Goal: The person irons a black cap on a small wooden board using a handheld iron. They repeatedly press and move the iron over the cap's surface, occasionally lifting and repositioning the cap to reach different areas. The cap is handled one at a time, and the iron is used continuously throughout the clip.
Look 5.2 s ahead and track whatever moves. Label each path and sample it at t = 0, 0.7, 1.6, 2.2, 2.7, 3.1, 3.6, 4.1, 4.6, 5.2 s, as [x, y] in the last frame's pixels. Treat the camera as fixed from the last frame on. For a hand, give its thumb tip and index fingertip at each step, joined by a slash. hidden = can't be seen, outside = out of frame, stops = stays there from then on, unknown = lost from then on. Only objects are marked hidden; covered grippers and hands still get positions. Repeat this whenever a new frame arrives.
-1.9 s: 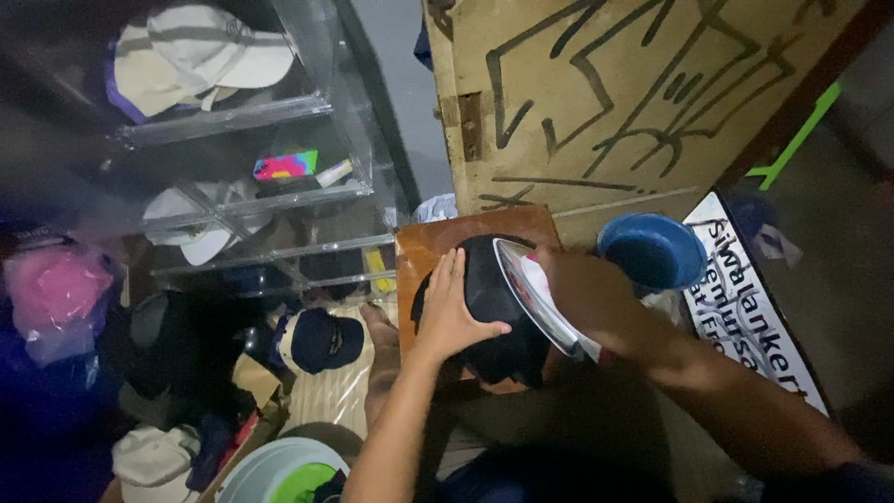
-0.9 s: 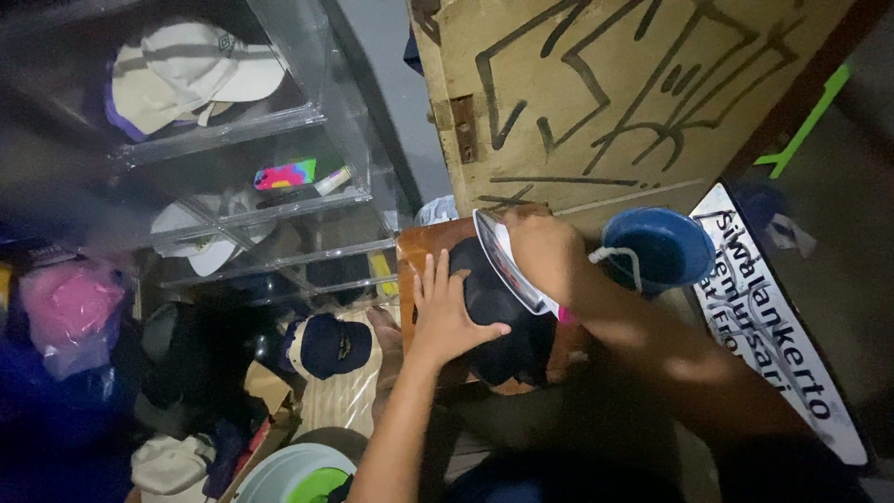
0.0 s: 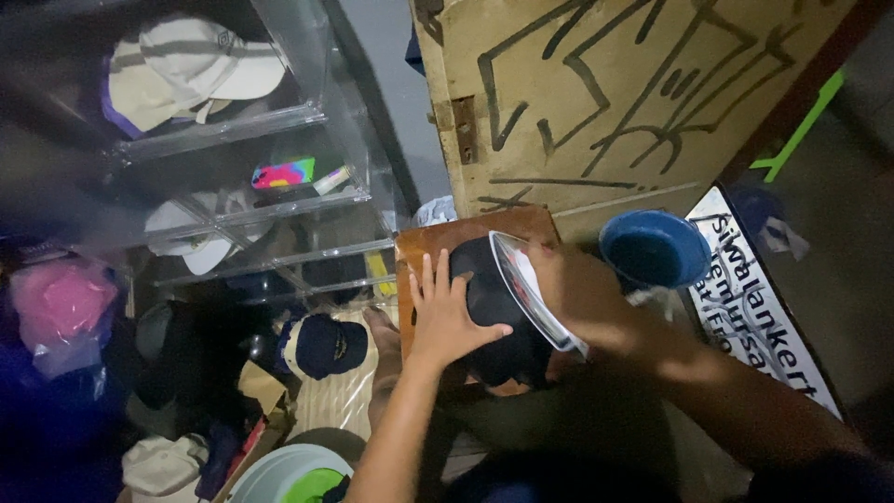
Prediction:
white and pink clothes iron: [531, 293] [527, 264] [532, 287] [635, 307] [646, 286] [624, 250] [524, 214] [515, 209] [511, 216] [511, 216]
black cloth-covered cap: [489, 310] [489, 310] [489, 310] [489, 310] [495, 304] [486, 313] [469, 313] [465, 292] stops
left hand: [511, 335]/[471, 275] [511, 333]/[468, 272] [510, 333]/[470, 275] [480, 376]/[432, 337] [442, 323]/[442, 324] [426, 308]/[422, 301] [400, 309]/[396, 307] [452, 352]/[415, 324] [418, 337]/[418, 303] [447, 365]/[408, 333]
right hand: [532, 260]/[535, 274] [539, 232]/[543, 233] [540, 264]/[541, 267] [673, 295]/[655, 269] [660, 281]/[681, 267] [641, 269]/[649, 243] [537, 226]/[543, 225] [521, 238]/[534, 214] [526, 304]/[528, 295] [533, 285]/[540, 257]

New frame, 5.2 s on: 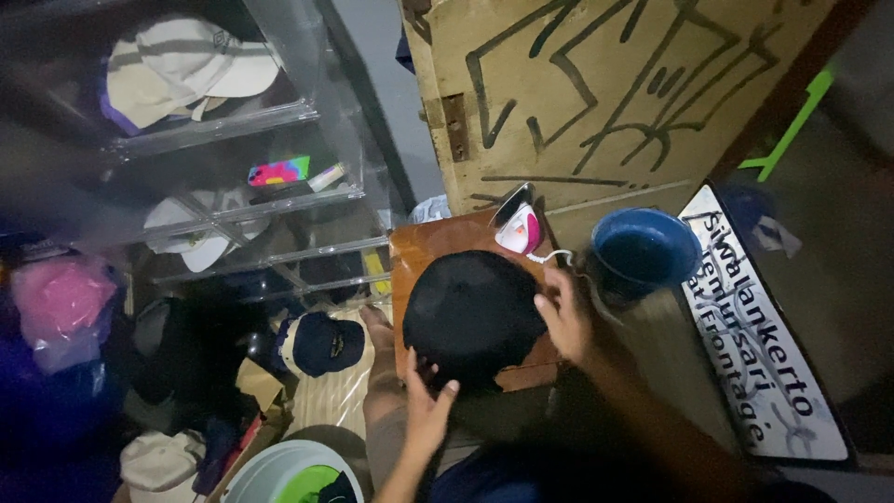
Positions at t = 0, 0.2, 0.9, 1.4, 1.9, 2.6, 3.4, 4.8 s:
left hand: [452, 384]/[413, 349] [445, 364]/[412, 340] [395, 356]/[393, 351] [462, 364]/[450, 357] [401, 364]/[404, 364] [453, 381]/[448, 392] [410, 368]/[403, 344] [417, 339]/[428, 341]
right hand: [540, 300]/[547, 271] [511, 310]/[515, 277] [555, 329]/[561, 313] [543, 341]/[546, 340] [553, 356]/[564, 349] [542, 322]/[545, 316] [567, 287]/[562, 277] [549, 299]/[554, 309]

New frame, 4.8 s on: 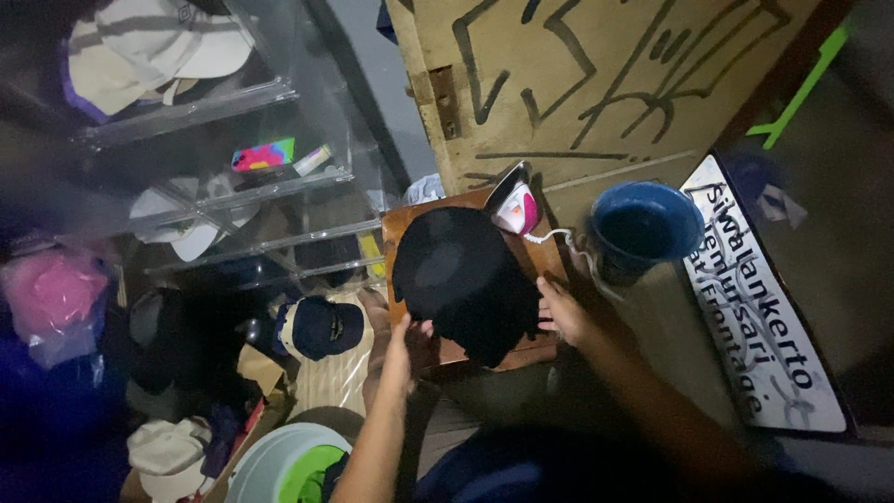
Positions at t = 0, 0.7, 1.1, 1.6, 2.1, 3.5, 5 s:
white and pink clothes iron: [513, 203] [513, 203] [513, 203] [513, 203] [513, 203] [513, 203] [546, 188]
black cloth-covered cap: [464, 281] [461, 285] [461, 285] [460, 291] [460, 298] [463, 305] [476, 312]
left hand: [408, 319]/[420, 320] [384, 305]/[392, 315] [421, 326]/[418, 330] [418, 342]/[418, 340] [416, 335]/[424, 350] [435, 326]/[401, 303] [463, 291]/[436, 252]
right hand: [540, 276]/[546, 286] [535, 280]/[532, 289] [517, 242]/[510, 244] [507, 241]/[505, 250] [509, 236]/[512, 240] [510, 231]/[495, 213] [562, 192]/[571, 173]

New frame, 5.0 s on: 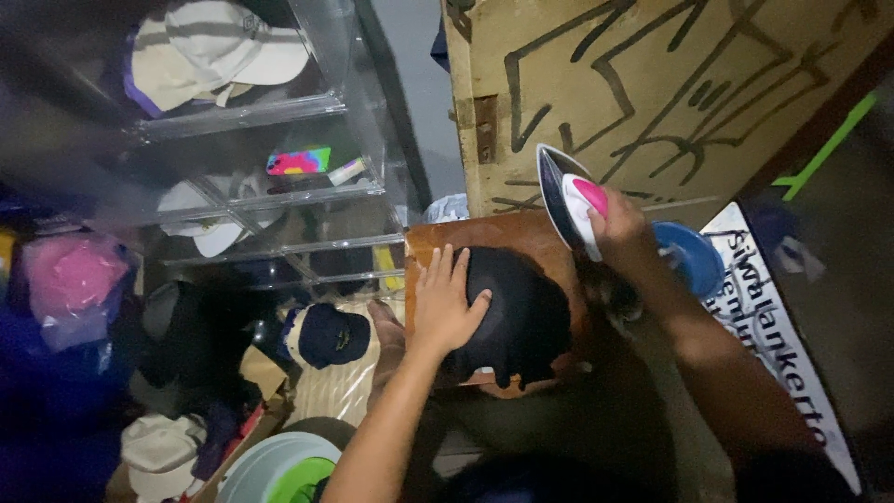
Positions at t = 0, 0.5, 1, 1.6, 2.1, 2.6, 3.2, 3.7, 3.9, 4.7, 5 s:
white and pink clothes iron: [574, 203] [528, 283] [530, 292] [530, 304] [533, 311] [500, 266] [494, 265] [512, 278] [487, 255] [508, 265] [537, 318]
left hand: [489, 292]/[465, 252] [490, 290]/[460, 253] [491, 290]/[462, 253] [484, 285]/[461, 254] [483, 285]/[460, 254] [482, 285]/[457, 253] [463, 290]/[441, 257] [463, 292]/[434, 257] [463, 291]/[436, 257] [460, 289]/[443, 254] [460, 288]/[447, 256]
right hand: [592, 207]/[602, 189] [518, 253]/[538, 268] [539, 262]/[545, 270] [535, 262]/[534, 274] [535, 269]/[539, 279] [511, 229]/[509, 231] [499, 232]/[501, 234] [522, 247]/[521, 246] [494, 220]/[490, 223] [521, 222]/[520, 232] [554, 302]/[556, 299]

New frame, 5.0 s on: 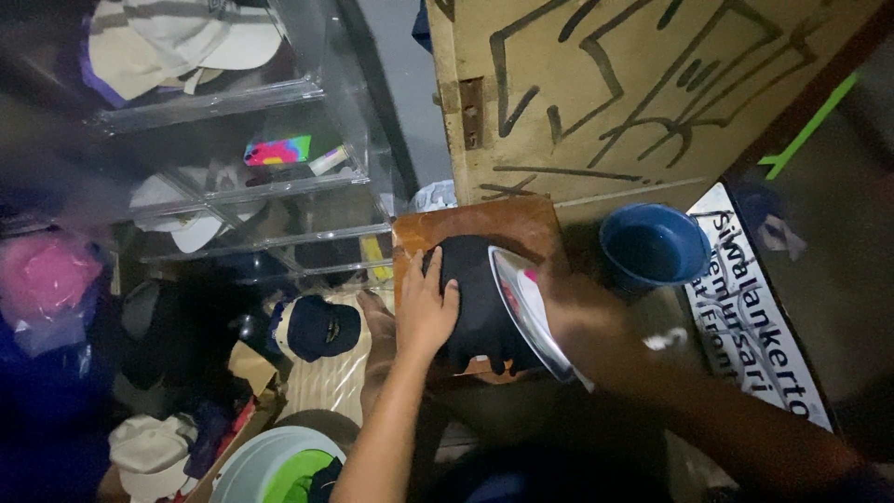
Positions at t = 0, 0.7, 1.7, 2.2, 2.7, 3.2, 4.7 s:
white and pink clothes iron: [531, 312] [536, 313] [526, 315] [530, 295] [518, 261] [549, 335] [543, 330]
left hand: [452, 282]/[438, 250] [451, 282]/[438, 252] [451, 280]/[436, 251] [494, 319]/[462, 264] stops
right hand: [548, 295]/[549, 292] [555, 276]/[559, 277] [543, 276]/[545, 278] [544, 251]/[547, 270] [527, 213]/[533, 227] [566, 308]/[567, 319] [565, 326]/[568, 293]

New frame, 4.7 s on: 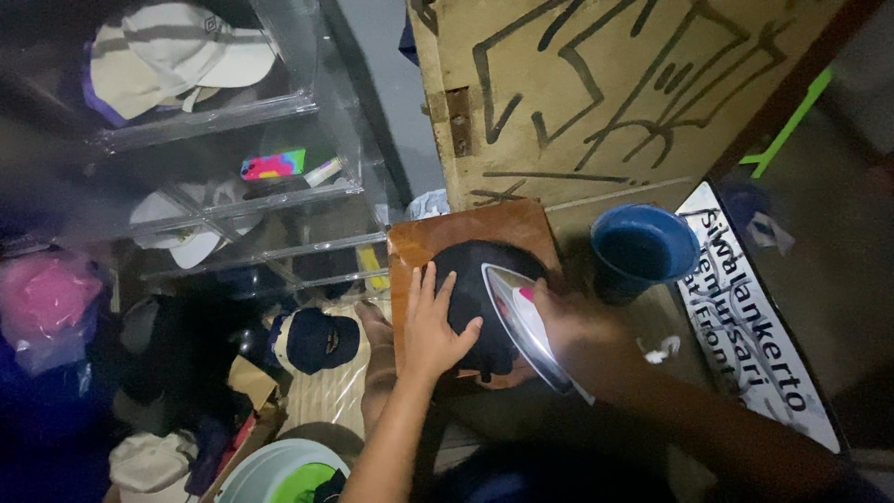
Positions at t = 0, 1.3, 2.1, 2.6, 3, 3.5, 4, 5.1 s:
white and pink clothes iron: [529, 328] [555, 309] [555, 317] [552, 298] [555, 339] [549, 344] [539, 319] [544, 366]
left hand: [481, 320]/[453, 274] [482, 294]/[459, 253] [478, 286]/[451, 245] [478, 284]/[451, 246] [479, 286]/[453, 248] [477, 278]/[448, 245] [467, 262]/[429, 238] [458, 262]/[420, 238]
right hand: [550, 324]/[553, 292] [566, 287]/[560, 273] [568, 308]/[567, 283] [565, 284]/[560, 263] [574, 324]/[569, 303] [571, 325]/[574, 304] [556, 304]/[566, 286] [560, 350]/[563, 325]

